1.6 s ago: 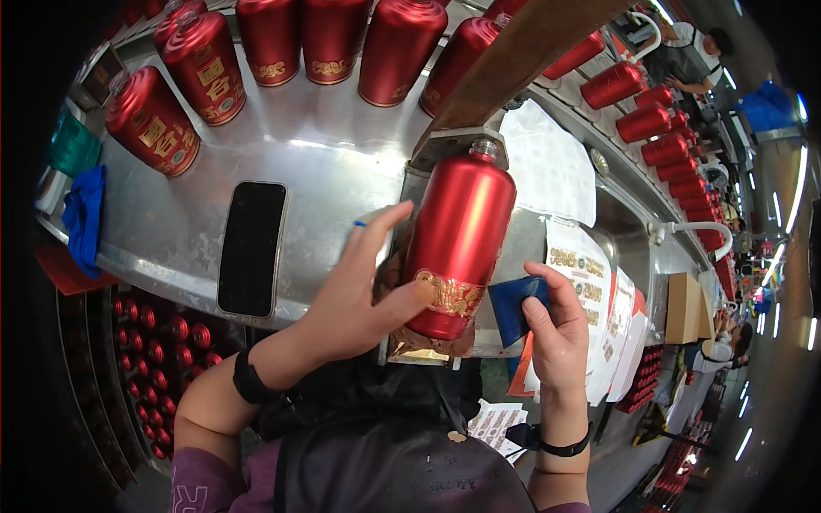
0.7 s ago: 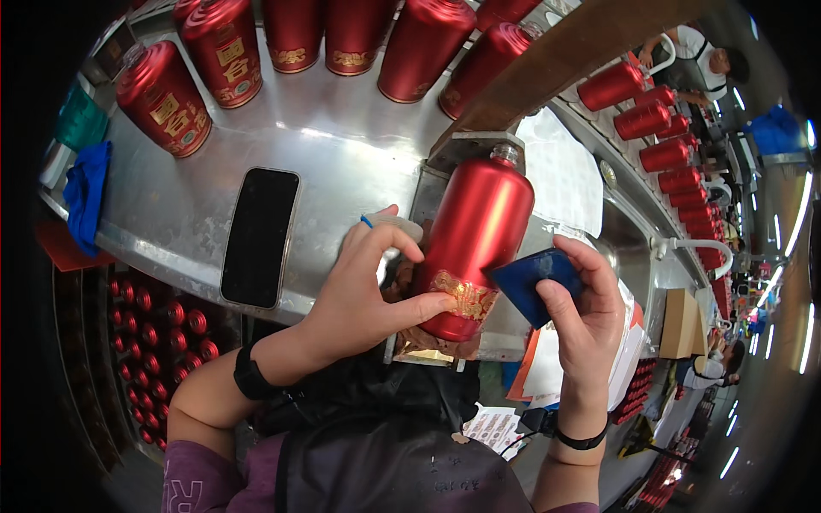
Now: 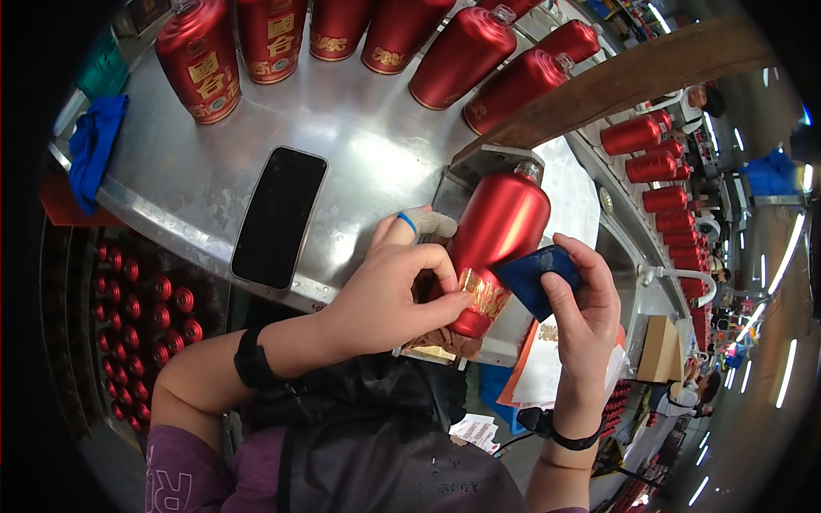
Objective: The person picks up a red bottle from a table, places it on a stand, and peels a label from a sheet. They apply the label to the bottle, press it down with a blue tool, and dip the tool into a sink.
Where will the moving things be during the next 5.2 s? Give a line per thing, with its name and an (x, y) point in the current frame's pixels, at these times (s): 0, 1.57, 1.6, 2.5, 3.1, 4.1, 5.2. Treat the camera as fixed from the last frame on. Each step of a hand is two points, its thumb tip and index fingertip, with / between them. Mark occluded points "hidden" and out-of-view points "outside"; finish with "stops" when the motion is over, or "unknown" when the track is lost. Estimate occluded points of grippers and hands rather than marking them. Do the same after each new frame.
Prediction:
blue squeegee: (536, 278) (523, 268) (523, 267) (526, 269) (528, 271) (472, 344) (485, 312)
left hand: (457, 305)/(442, 292) (479, 304)/(454, 212) (477, 303)/(455, 212) (472, 309)/(452, 213) (468, 291)/(462, 219) (463, 342)/(463, 203) unknown
right hand: (544, 277)/(557, 239) (540, 259)/(540, 228) (541, 259)/(540, 228) (539, 262)/(543, 229) (540, 266)/(542, 234) (493, 360)/(491, 334) (502, 338)/(501, 303)

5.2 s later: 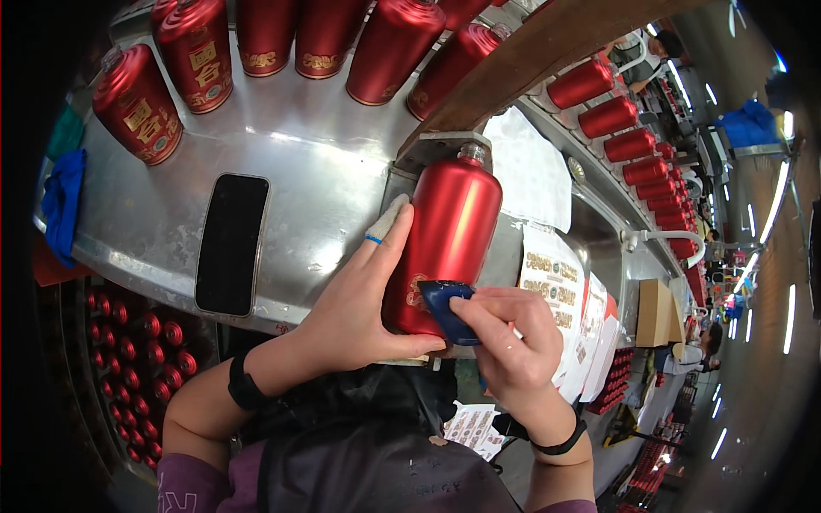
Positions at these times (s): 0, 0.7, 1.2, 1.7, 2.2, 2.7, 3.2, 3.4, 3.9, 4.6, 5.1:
blue squeegee: (446, 310) (432, 334) (423, 342) (445, 315) (438, 328) (460, 316) (471, 305) (433, 354) (514, 327) (475, 316) (469, 338)
right hand: (471, 334)/(460, 300) (466, 357)/(445, 317) (463, 365)/(434, 324) (474, 348)/(449, 306) (465, 354)/(440, 313) (482, 339)/(467, 309) (497, 319)/(481, 290) (458, 363)/(445, 340) (505, 337)/(517, 315) (487, 326)/(488, 301) (489, 354)/(480, 333)

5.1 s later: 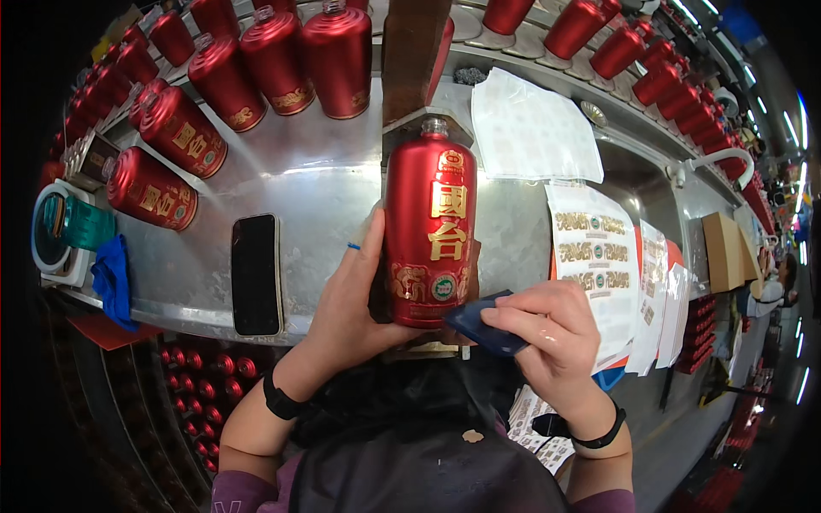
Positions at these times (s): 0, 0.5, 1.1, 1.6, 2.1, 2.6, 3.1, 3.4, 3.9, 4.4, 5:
blue squeegee: (481, 322) (460, 301) (485, 293) (461, 326) (497, 297) (517, 272) (452, 314) (454, 298) (428, 313) (510, 270) (485, 290)
left hand: (428, 321)/(379, 202) (437, 327)/(388, 209) (433, 329)/(393, 213) (427, 325)/(384, 208) (426, 318)/(377, 209) (414, 316)/(367, 209) (421, 319)/(376, 210) (422, 323)/(377, 213) (427, 323)/(377, 214) (417, 323)/(371, 218) (416, 317)/(400, 228)
right hand: (513, 336)/(486, 315) (487, 332)/(456, 304) (511, 306)/(479, 275) (491, 348)/(468, 321) (488, 311)/(495, 294) (511, 283)/(516, 259) (482, 331)/(455, 304) (485, 322)/(460, 294) (468, 320)/(441, 295) (500, 278)/(508, 258) (485, 300)/(492, 273)

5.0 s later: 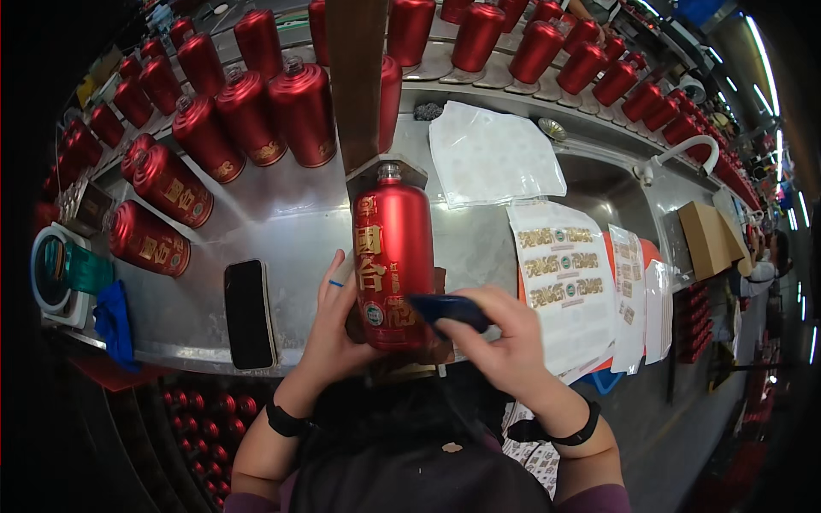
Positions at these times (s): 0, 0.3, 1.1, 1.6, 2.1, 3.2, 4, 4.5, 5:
red bottle with gold label: (393, 260) (399, 262) (404, 261) (400, 261) (406, 259) (384, 260) (368, 267) stops
blue squeegee: (449, 310) (468, 306) (433, 342) (424, 339) (421, 354) (411, 365) (650, 214) (648, 193) (587, 188)
left hand: (395, 342)/(371, 262) (400, 343)/(373, 260) (404, 343)/(363, 253) (401, 334)/(383, 267) (395, 337)/(367, 256) (388, 333)/(353, 255) (348, 372)/(314, 295) (349, 367)/(319, 297) (346, 366)/(318, 302)
right hand: (450, 319)/(454, 295) (463, 319)/(463, 293) (463, 351)/(436, 332) (456, 336)/(430, 316) (452, 355)/(422, 339) (446, 368)/(417, 342) (651, 191)/(646, 203) (655, 180)/(655, 187) (579, 172)/(576, 178)

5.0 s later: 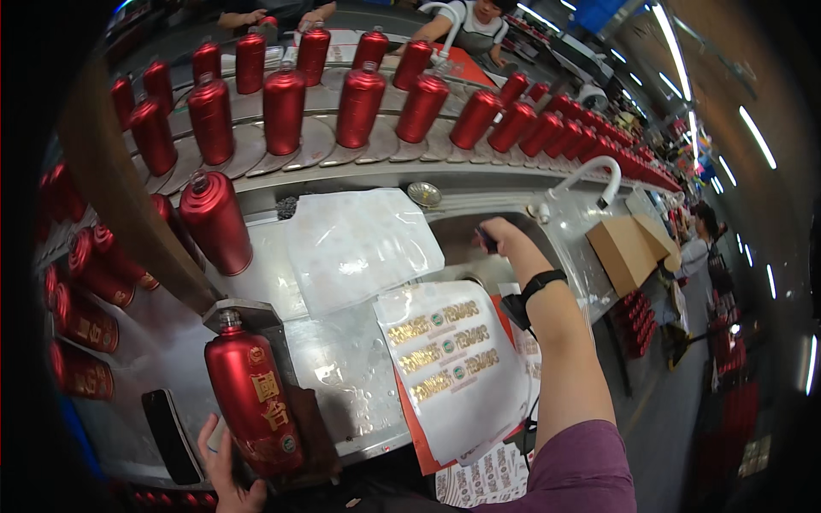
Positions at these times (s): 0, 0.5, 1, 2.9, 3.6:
blue squeegee: (486, 240) (475, 240) (488, 218) (486, 240) (496, 203)
left hand: (265, 482)/(225, 425) (261, 466)/(232, 420) (254, 456)/(229, 415) (263, 464)/(238, 419) (277, 473)/(249, 428)
right hand: (476, 225)/(473, 232) (469, 228)/(467, 231) (479, 206)/(477, 210) (469, 220)/(470, 213) (487, 181)/(491, 180)

